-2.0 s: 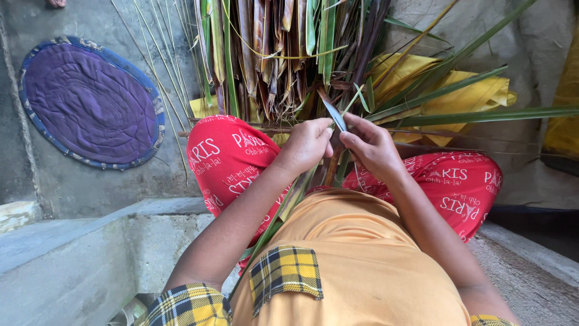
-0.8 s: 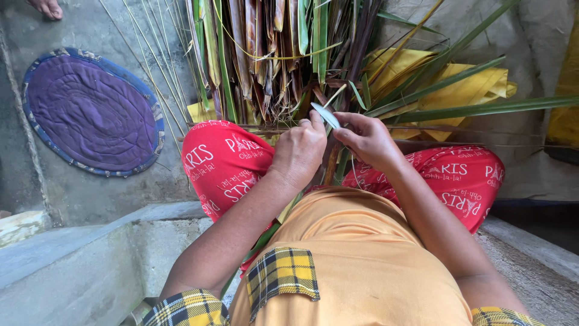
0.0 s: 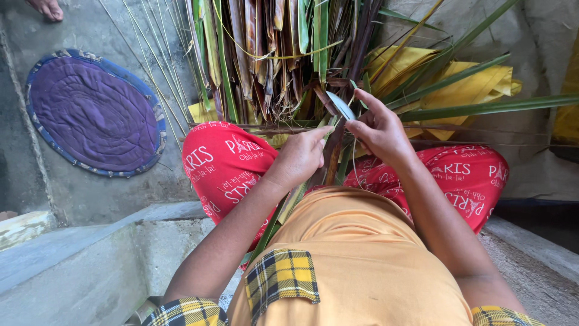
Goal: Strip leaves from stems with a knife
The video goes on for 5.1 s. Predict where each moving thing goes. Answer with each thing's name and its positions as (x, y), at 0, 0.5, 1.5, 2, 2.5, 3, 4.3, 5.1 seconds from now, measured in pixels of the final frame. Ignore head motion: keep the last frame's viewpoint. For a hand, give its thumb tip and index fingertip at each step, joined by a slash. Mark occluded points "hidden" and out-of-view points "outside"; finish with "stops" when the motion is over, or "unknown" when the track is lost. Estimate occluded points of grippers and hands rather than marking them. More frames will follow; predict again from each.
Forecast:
knife with red handle: (345, 110) (376, 92) (388, 69) (337, 117) (354, 89) (385, 74) (411, 27) (328, 113)
green palm leaflet with thin midrib: (276, 222) (249, 235) (400, 62) (373, 48) (365, 54) (347, 92) (303, 45) (345, 45)
left hand: (322, 143)/(333, 128) (311, 156)/(327, 151) (358, 146)/(366, 151) (333, 122)/(338, 129) (316, 147)/(323, 148) (231, 211)/(239, 194) (295, 137)/(300, 131) (316, 115)/(321, 116)
right hand: (351, 124)/(357, 92) (377, 111)/(381, 92) (396, 48)/(393, 56) (343, 135)/(344, 111) (349, 104)/(356, 84) (375, 74)/(383, 49) (405, 66)/(419, 20) (332, 134)/(331, 101)

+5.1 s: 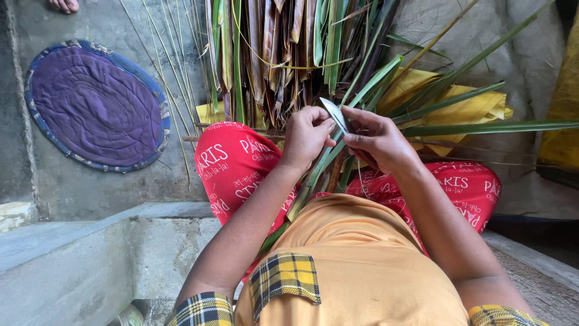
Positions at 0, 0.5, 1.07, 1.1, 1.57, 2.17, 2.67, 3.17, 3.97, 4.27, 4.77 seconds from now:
knife with red handle: (339, 120) (380, 104) (412, 85) (416, 83) (478, 68) hidden hidden hidden (319, 93) (336, 113) (269, 85)
green palm leaflet with thin midrib: (364, 59) (368, 96) (356, 113) (354, 115) (331, 123) (225, 37) (206, 21) (183, 28) (286, 28) (237, 23) outside
left hand: (330, 121)/(334, 122) (316, 172)/(318, 168) (235, 216)/(241, 211) (229, 217)/(234, 213) (123, 238)/(131, 230) (192, 121)/(194, 121) (189, 117)/(190, 115) (182, 71)/(187, 74) (273, 77)/(278, 77) (258, 72)/(258, 73) (192, 48)/(192, 51)
right hand: (342, 140)/(342, 110) (371, 106)/(375, 78) (407, 84)/(415, 55) (410, 84)/(419, 53) (478, 53)/(493, 37) (487, 51)/(498, 43) unknown

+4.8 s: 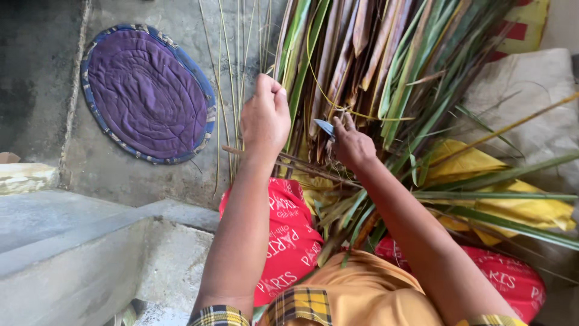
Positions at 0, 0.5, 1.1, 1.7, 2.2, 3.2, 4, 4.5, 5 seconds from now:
knife with red handle: (327, 129) (335, 114) (429, 150) (393, 191) (409, 189) (457, 183) (488, 183) (525, 184) outside
green palm leaflet with thin midrib: (285, 32) (277, 21) (407, 87) (458, 137) (462, 142) (453, 198) (407, 206) (378, 206) (189, 137)
left hand: (283, 95)/(281, 97) (280, 93)/(279, 93) (376, 146)/(377, 139) (388, 194)/(387, 198) (393, 205)/(394, 211) (317, 280)/(322, 274) (236, 285)/(238, 277) (153, 292)/(172, 281) (168, 247)/(169, 236)
right hand: (336, 146)/(336, 120) (322, 136)/(337, 119) (429, 159)/(435, 137) (393, 213)/(400, 181) (406, 200)/(414, 176) (454, 186)/(462, 162) (485, 179)/(494, 158) (529, 174)/(543, 155) outside

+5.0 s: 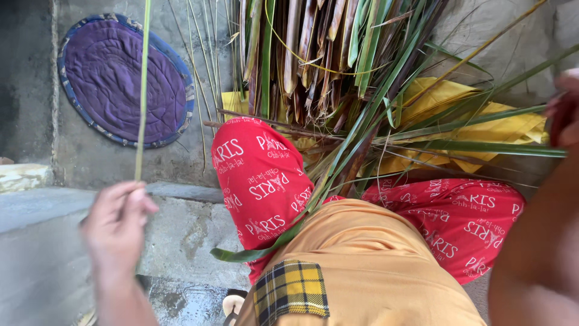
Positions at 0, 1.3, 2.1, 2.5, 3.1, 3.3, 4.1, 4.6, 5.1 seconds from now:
knife with red handle: (561, 118) (326, 180) hidden hidden (376, 106) (386, 108) (410, 95) (345, 78) (370, 68)
green palm leaflet with thin midrib: (145, 86) (350, 121) (176, 132) (202, 72) (260, 22) (285, 71) (327, 8) outside (389, 9)
left hand: (140, 195)/(141, 185) (250, 245)/(258, 248) (169, 225)/(177, 218) (194, 165)/(200, 162) (223, 116)/(226, 111) (240, 122)/(243, 126) (272, 99)/(283, 104) (326, 75)/(330, 81) (324, 100)/(327, 103)
right hand: (559, 143)/(557, 79) (334, 193)/(326, 173) unknown

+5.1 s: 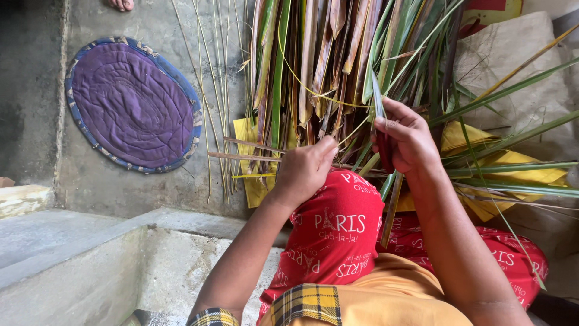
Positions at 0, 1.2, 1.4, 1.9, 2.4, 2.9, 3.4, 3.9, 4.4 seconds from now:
knife with red handle: (380, 120) (541, 70) (486, 154) (386, 158) (358, 146) (406, 124) (516, 105) (480, 94) (388, 130)
green palm leaflet with thin midrib: (403, 71) (266, 167) (297, 109) (386, 104) (414, 85) (426, 95) (376, 134) (383, 76) (432, 80)
left hand: (333, 153)/(336, 155) (228, 201)/(236, 199) (228, 191)/(235, 190) (283, 178)/(293, 172) (319, 156)/(326, 155) (321, 156)/(321, 157) (235, 185)/(238, 182) (312, 136)/(317, 133) (337, 133)/(344, 133)
right hand: (375, 121)/(378, 102) (524, 97)/(526, 97) (492, 168)/(493, 159) (385, 164)/(385, 137) (355, 154)/(356, 130) (400, 125)/(404, 107) (506, 103)/(514, 91) (463, 118)/(471, 104) (379, 136)/(385, 107)

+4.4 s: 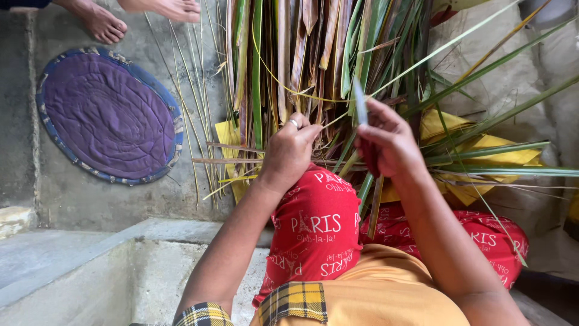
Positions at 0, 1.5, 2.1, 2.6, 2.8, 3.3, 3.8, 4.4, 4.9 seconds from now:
knife with red handle: (364, 125) (417, 125) (393, 133) (375, 140) (374, 153) (360, 152) (345, 152) stops
green palm leaflet with thin midrib: (403, 72) (57, 129) (198, 77) stops
yellow-green palm leaflet: hidden hidden (239, 54) (239, 54) (237, 53) (234, 31) (251, 45) (255, 39) (255, 30)
bunch of green palm leaflets: hidden hidden (363, 34) (363, 34) (363, 34) (363, 34) (363, 34) (363, 34) (379, 13)
left hand: (315, 131)/(322, 131) (113, 166)/(106, 154) (213, 131)/(207, 119) (237, 128)/(234, 121) (236, 107)/(232, 99) (233, 104)/(233, 103) (255, 101)/(245, 98) (265, 110)/(261, 102) (266, 91)/(268, 79)
right hand: (357, 131)/(361, 101) (427, 142)/(430, 122) (328, 178)/(315, 159) (377, 154)/(383, 140) (374, 162)/(381, 150) (363, 170)/(368, 153) (348, 115)/(345, 99) (355, 80)/(350, 74) (368, 68)/(365, 66)

